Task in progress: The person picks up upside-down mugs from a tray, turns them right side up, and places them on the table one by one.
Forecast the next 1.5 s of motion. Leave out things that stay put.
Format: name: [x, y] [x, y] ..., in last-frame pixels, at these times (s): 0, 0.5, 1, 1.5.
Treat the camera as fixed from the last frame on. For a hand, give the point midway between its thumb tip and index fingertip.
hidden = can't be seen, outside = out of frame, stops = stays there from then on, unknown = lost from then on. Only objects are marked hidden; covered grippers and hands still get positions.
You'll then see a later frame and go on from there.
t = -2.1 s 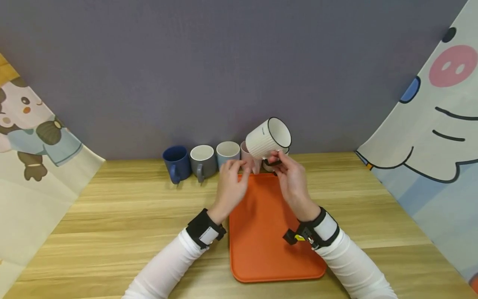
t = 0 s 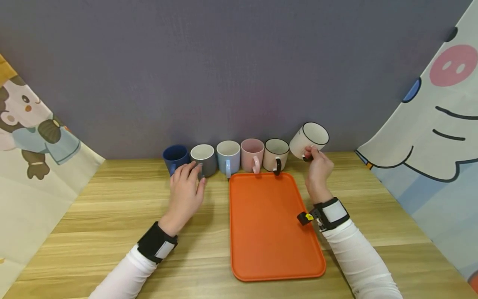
white ribbed mug with black rim and handle: [308, 141] [306, 146] [302, 151] [300, 154]
left hand: [203, 173] [191, 174] [183, 174] [182, 174]
right hand: [314, 147] [311, 150] [306, 154] [303, 156]

